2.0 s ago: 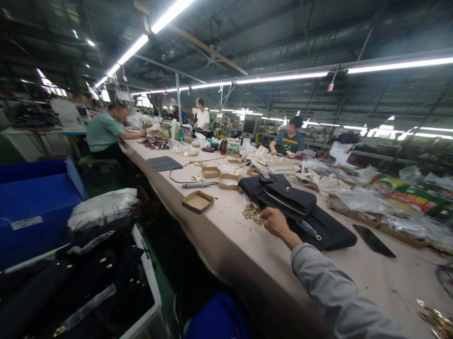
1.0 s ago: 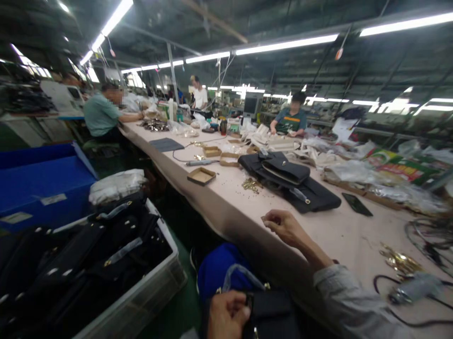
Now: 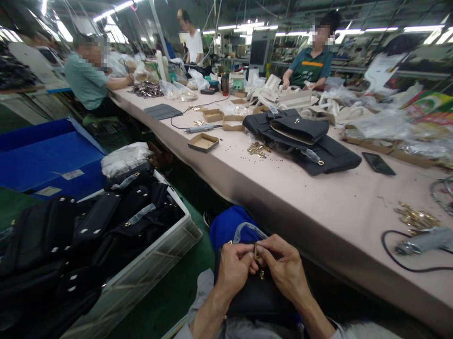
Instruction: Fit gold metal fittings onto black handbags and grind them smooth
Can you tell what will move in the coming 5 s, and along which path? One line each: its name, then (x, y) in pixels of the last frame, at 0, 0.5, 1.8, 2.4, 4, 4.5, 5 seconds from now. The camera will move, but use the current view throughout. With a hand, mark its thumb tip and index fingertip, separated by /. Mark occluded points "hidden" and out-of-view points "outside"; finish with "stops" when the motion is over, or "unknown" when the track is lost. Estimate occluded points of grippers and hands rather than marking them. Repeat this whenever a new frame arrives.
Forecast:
black handbag: (259, 290) (258, 291) (274, 279) (272, 274) (272, 289) (267, 290) (268, 294)
gold rectangular clasp fitting: (257, 251) (256, 254) (267, 245) (266, 241) (265, 252) (263, 244) (264, 250)
left hand: (255, 256)/(265, 253) (256, 255)/(262, 258) (265, 253)/(273, 256) (265, 251)/(270, 249) (265, 255)/(262, 251) (263, 246)/(263, 245) (266, 250)/(266, 247)
right hand: (258, 247)/(256, 248) (258, 247)/(255, 246) (272, 247)/(262, 242) (273, 243)/(262, 237) (270, 250)/(261, 248) (265, 250)/(264, 248) (263, 254)/(263, 266)

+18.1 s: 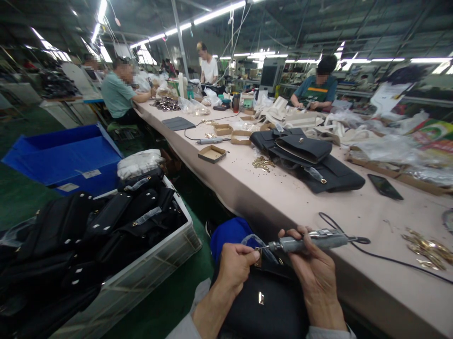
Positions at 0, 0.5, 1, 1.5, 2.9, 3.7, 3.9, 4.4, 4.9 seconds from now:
gray corded rotary tool: (310, 242) (311, 242) (309, 243) (306, 240) (302, 241) (305, 241) (315, 249) (321, 255) (321, 256)
right hand: (305, 235)/(311, 232) (305, 237)/(312, 232) (303, 236)/(309, 232) (302, 235)/(305, 230) (296, 234)/(300, 229) (300, 233)/(305, 230) (305, 240)/(312, 237) (305, 247)/(314, 241) (304, 248)/(312, 242)

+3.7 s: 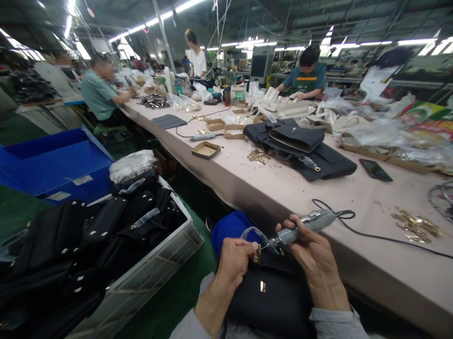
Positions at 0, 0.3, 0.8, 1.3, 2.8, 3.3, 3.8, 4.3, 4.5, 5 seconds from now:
gray corded rotary tool: (302, 229) (312, 236) (317, 241) (317, 242) (320, 246) (318, 246) (318, 245) (319, 246) (318, 246) (301, 232)
right hand: (297, 222)/(302, 218) (302, 228)/(308, 224) (302, 235)/(310, 228) (301, 236)/(309, 229) (302, 241)/(307, 235) (300, 239)/(304, 234) (300, 238)/(306, 232) (296, 238)/(304, 233) (295, 239)/(302, 234) (274, 236)/(281, 225)

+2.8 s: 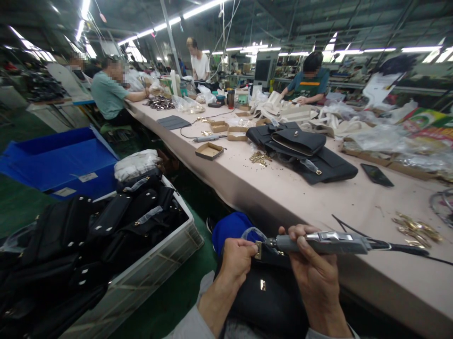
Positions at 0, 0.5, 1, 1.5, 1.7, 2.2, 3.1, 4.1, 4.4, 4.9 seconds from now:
gold rectangular clasp fitting: (258, 250) (258, 250) (259, 250) (259, 250) (260, 250) (261, 252) (261, 254) (267, 254) stops
gray corded rotary tool: (319, 243) (317, 243) (317, 242) (317, 243) (317, 243) (301, 229) (277, 223) (293, 227) (291, 229) (296, 226)
right hand: (302, 238)/(306, 233) (299, 237)/(304, 232) (300, 235)/(306, 230) (296, 235)/(303, 231) (294, 236)/(302, 232) (275, 233)/(281, 223) (256, 237)/(259, 230) (269, 236)/(271, 231) (269, 237)/(272, 234) (273, 231)/(276, 230)

